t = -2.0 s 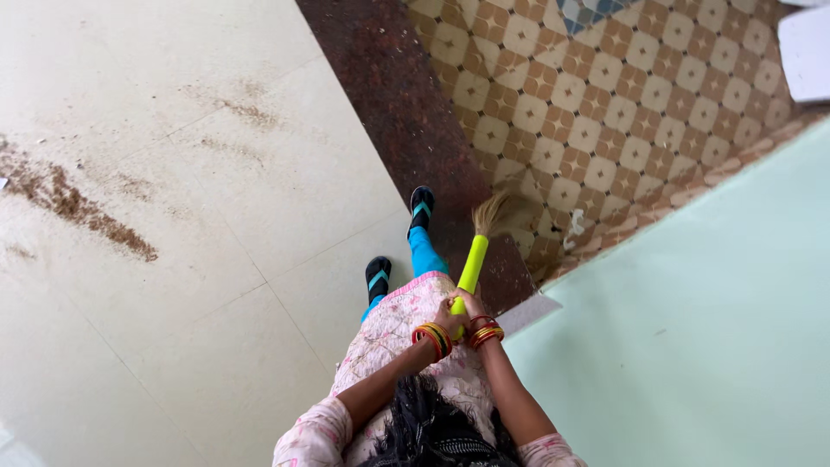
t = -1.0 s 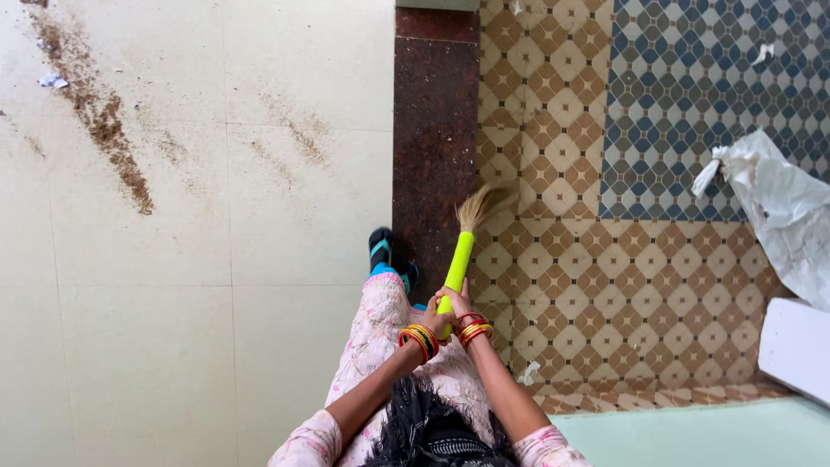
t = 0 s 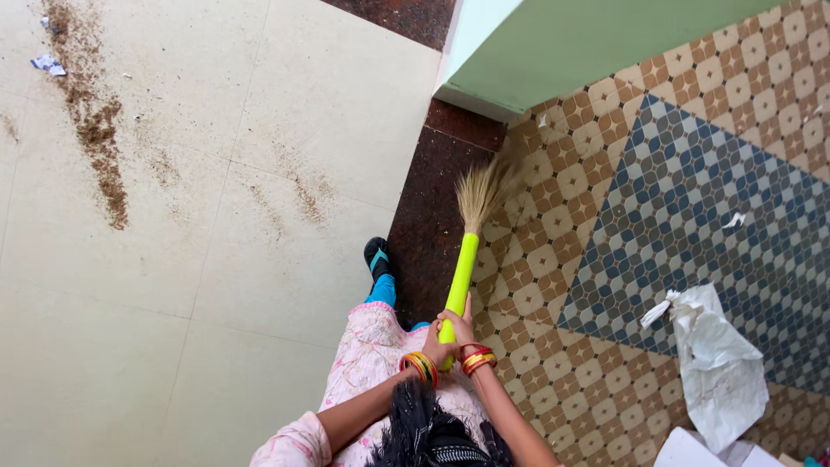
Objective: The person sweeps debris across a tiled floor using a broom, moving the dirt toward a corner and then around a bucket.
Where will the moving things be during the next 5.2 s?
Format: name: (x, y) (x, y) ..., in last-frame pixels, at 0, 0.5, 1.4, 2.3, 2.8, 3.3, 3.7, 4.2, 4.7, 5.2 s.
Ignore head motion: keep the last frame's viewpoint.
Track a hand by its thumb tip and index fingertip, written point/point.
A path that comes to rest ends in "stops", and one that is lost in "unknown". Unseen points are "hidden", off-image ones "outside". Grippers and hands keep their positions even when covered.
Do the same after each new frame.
grass broom with neon green handle: (469, 246) (338, 140) outside (374, 163) (410, 125) outside (466, 57) (395, 166) (352, 102) (286, 55)
left hand: (459, 343)/(442, 315) (408, 246)/(381, 232) (457, 66)/(411, 68) (470, 147)/(458, 154) (498, 94)/(467, 129) (517, 16)/(470, 37) (553, 62)/(524, 86) (505, 128)/(475, 161) (438, 84)/(412, 117) (423, 51)/(396, 82)
right hand: (440, 311)/(464, 286) (373, 231)/(378, 189) (414, 53)/(404, 22) (520, 156)/(469, 132) (517, 117)/(494, 115) (521, 36)/(504, 24) (555, 91)/(540, 82) (539, 150)/(509, 144) (452, 107)/(437, 101) (442, 69)/(423, 50)

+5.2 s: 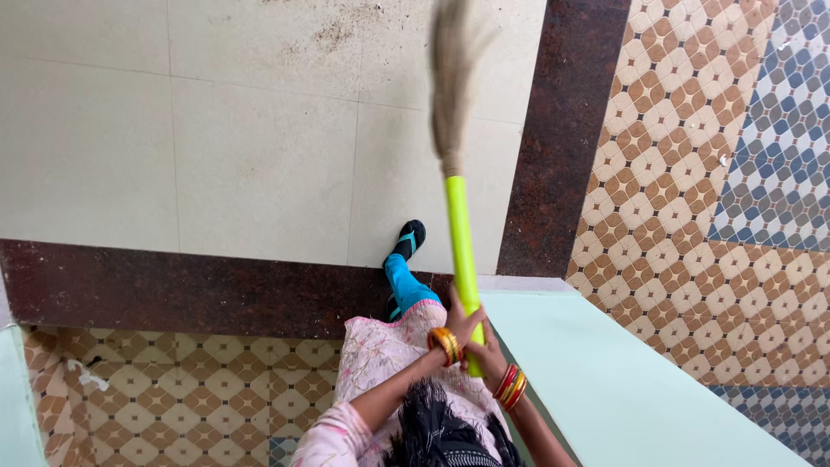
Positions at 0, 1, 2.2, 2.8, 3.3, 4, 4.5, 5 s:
grass broom with neon green handle: (455, 187) (423, 152) (323, 115) (394, 98) (311, 16) outside outside outside
left hand: (480, 312)/(453, 284) (444, 280)/(423, 252) (371, 241)/(341, 218) (401, 186)/(386, 165) (361, 156)/(331, 133) (468, 75)/(446, 56) (389, 50)/(361, 27) (364, 7)/outside
right hand: (466, 343)/(481, 313) (418, 312)/(443, 274) (349, 278)/(368, 241) (376, 191)/(385, 184) (333, 182)/(357, 155) (438, 62)/(458, 64) (359, 42)/(386, 33) outside

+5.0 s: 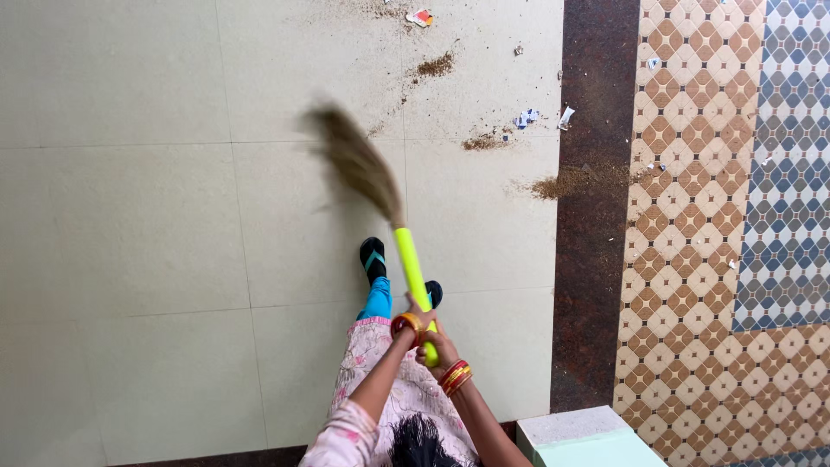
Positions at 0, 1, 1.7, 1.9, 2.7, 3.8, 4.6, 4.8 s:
grass broom with neon green handle: (402, 236) (352, 195) (332, 132) (266, 147) (459, 20) outside outside outside
left hand: (437, 309)/(402, 284) (395, 263)/(366, 249) (386, 242)/(349, 219) (332, 202)/(302, 202) (461, 154)/(435, 127) (425, 50)/(401, 29) (471, 14)/outside (456, 2)/outside
right hand: (424, 334)/(431, 312) (381, 286)/(385, 266) (371, 270)/(378, 243) (329, 228)/(329, 207) (442, 145)/(458, 135) (397, 25)/(424, 28) outside outside

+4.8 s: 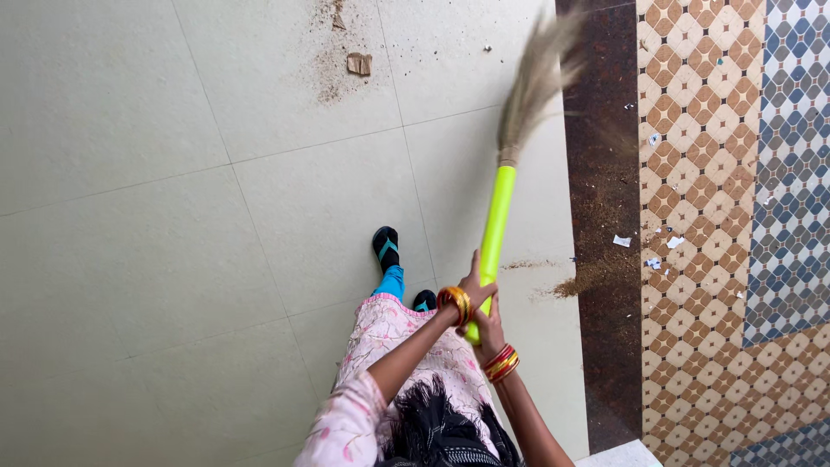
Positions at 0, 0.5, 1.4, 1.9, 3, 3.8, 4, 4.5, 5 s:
grass broom with neon green handle: (506, 176) (320, 197) (306, 134) (453, 51) outside outside outside outside outside
left hand: (493, 287)/(473, 248) (377, 254)/(340, 249) (389, 225)/(372, 222) (468, 150)/(440, 145) (417, 68)/(388, 70) outside/(229, 23) (323, 3)/(304, 18) outside outside
right hand: (471, 307)/(490, 283) (370, 283)/(369, 258) (374, 253)/(378, 224) (446, 147)/(449, 144) (388, 58)/(393, 55) outside outside outside outside

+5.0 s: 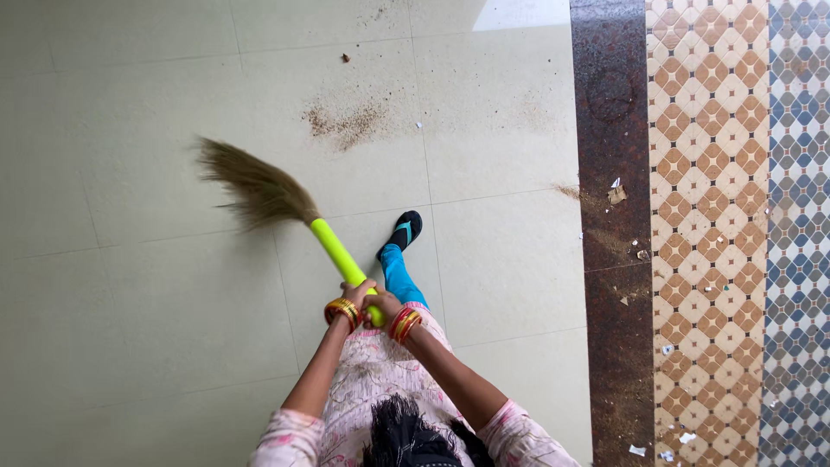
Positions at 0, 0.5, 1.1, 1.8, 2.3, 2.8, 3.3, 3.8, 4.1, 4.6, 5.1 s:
grass broom with neon green handle: (319, 227) (541, 172) (288, 153) (464, 43) (221, 62) (456, 21) outside outside outside outside outside
left hand: (374, 279)/(359, 284) (517, 259)/(500, 242) (360, 196)/(346, 205) (459, 169)/(444, 155) (297, 103)/(291, 124) (453, 113)/(435, 106) (341, 41)/(317, 43) (441, 23)/(411, 17) outside outside outside
right hand: (363, 301)/(363, 290) (502, 252)/(499, 248) (354, 222)/(352, 206) (427, 154)/(440, 148) (288, 119)/(287, 109) (436, 89)/(427, 95) (324, 50)/(329, 40) outside/(412, 2) outside outside outside

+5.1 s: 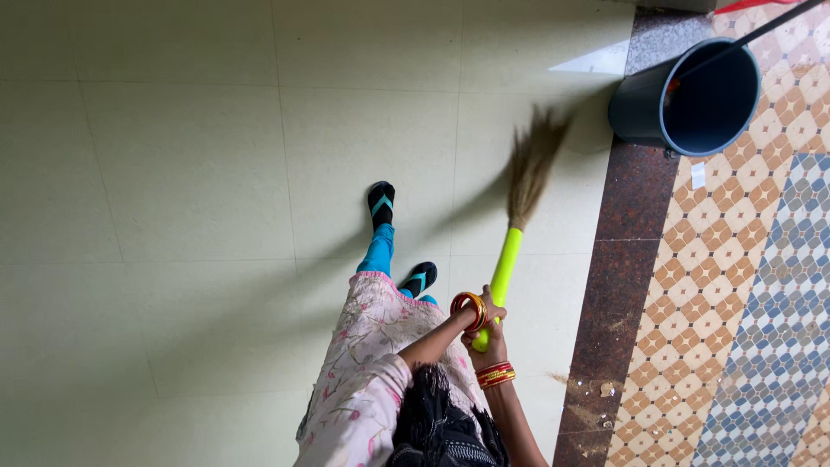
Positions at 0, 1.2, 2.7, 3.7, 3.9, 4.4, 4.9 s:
grass broom with neon green handle: (514, 235) (514, 177) (601, 190) (695, 79) (760, 20) (668, 33) (627, 196)
left hand: (503, 315)/(479, 288) (491, 251)/(470, 217) (541, 257)/(540, 214) (604, 150)/(602, 115) (639, 87)/(649, 49) (603, 94)/(606, 64) (553, 207)/(552, 194)
right hand: (486, 316)/(483, 311) (474, 249)/(465, 243) (552, 253)/(552, 244) (636, 138)/(633, 135) (678, 71)/(676, 78) (603, 78)/(594, 87) (570, 187)/(563, 199)

